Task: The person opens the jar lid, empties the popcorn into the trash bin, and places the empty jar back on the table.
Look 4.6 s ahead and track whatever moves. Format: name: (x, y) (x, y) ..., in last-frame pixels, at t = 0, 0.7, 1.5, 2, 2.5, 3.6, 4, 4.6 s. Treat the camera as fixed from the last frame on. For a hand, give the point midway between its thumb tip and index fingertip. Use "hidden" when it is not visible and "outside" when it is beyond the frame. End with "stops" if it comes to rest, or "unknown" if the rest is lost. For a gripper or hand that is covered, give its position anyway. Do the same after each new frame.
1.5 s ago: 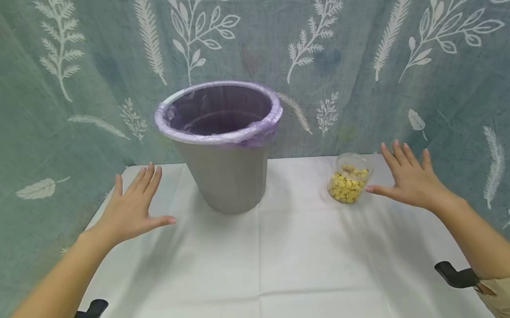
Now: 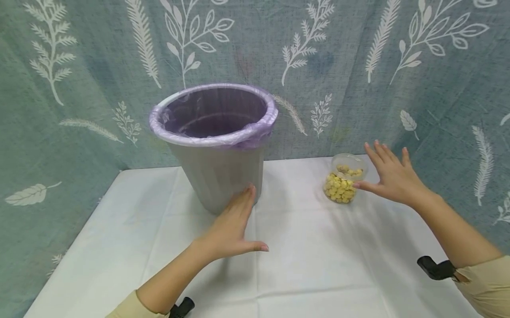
clear plastic jar: (343, 180) (343, 180) (343, 180) (342, 180) (336, 181) (315, 186) (312, 189) (311, 195)
clear round jar lid: (348, 165) (348, 165) (348, 165) (348, 165) (339, 166) (319, 173) (316, 178) (316, 184)
yellow popcorn: (340, 187) (340, 187) (340, 187) (341, 187) (334, 187) (313, 189) (310, 191) (311, 197)
left hand: (251, 217) (294, 194) (314, 178) (326, 184) (322, 182) (305, 186) (302, 189) (301, 196)

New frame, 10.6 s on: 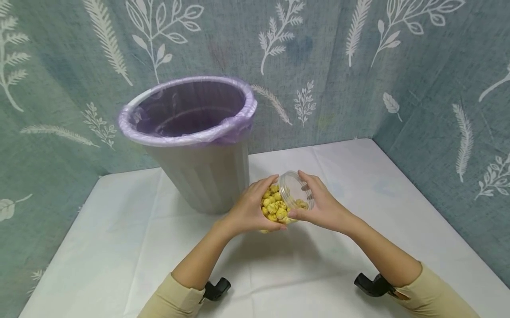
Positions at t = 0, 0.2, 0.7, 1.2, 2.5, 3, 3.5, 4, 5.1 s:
clear plastic jar: (281, 201) (281, 202) (278, 204) (278, 199) (278, 200) (278, 205) (278, 205) (279, 204) (267, 205)
clear round jar lid: (296, 192) (296, 192) (293, 195) (293, 189) (293, 190) (294, 196) (294, 192) (297, 192) (351, 178)
yellow popcorn: (276, 206) (275, 205) (274, 209) (273, 203) (272, 204) (274, 210) (274, 210) (275, 210) (263, 209)
right hand: (283, 190) (282, 191) (280, 196) (282, 188) (277, 189) (280, 197) (280, 191) (283, 193) (335, 176)

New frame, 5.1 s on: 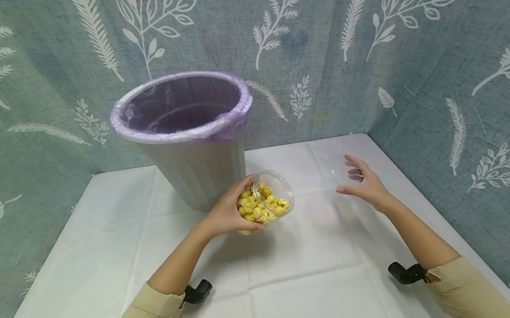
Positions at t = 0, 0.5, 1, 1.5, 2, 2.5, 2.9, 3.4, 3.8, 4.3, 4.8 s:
clear plastic jar: (264, 201) (263, 202) (262, 204) (250, 205) (231, 210) (210, 214) (185, 214) (143, 211) (99, 201) (46, 146) (72, 95)
clear round jar lid: (347, 174) (354, 182) (348, 186) (347, 192) stops
yellow popcorn: (260, 206) (259, 207) (258, 208) (247, 210) (228, 215) (209, 218) (184, 217) (143, 214) (102, 204) (48, 151) (70, 101)
left hand: (252, 201) (250, 202) (248, 205) (237, 206) (219, 212) (199, 217) (172, 218) (134, 216) (90, 207) (33, 146) (60, 92)
right hand: (331, 172) (340, 180) (337, 188) (335, 182) (325, 170) (311, 146) (283, 125) (240, 111) (224, 117) stops

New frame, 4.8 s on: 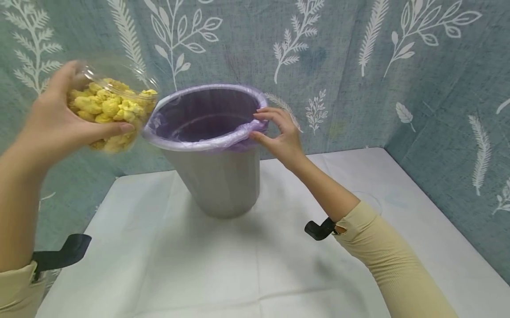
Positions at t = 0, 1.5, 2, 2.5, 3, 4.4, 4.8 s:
clear plastic jar: (113, 103) (144, 102) (143, 101) (145, 101) (148, 104) (149, 100) (147, 98)
yellow popcorn: (112, 109) (150, 109) (147, 110) (144, 113) (154, 116) (157, 121) (148, 115)
left hand: (104, 101) (134, 104) (135, 104) (137, 106) (143, 110) (146, 108) (141, 107)

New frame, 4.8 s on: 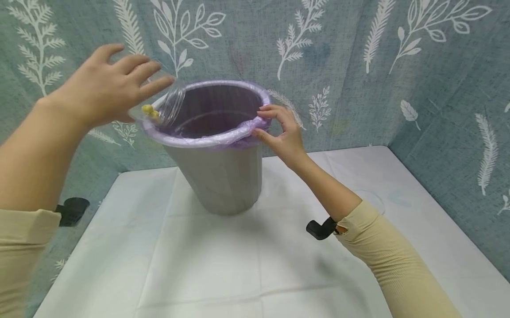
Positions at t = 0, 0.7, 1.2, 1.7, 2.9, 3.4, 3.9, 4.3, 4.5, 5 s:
clear plastic jar: (150, 95) (149, 92) (154, 92) (160, 93) (155, 95) (172, 85) (179, 60) (205, 83) (219, 111) (272, 210)
left hand: (144, 103) (146, 102) (143, 96) (150, 88) (146, 98) (157, 89) (163, 65) (187, 88) (199, 116) (253, 212)
right hand: (246, 123) (246, 124) (246, 123) (247, 124) (248, 124) (248, 125) (248, 125) (254, 123) (266, 118) (299, 125)

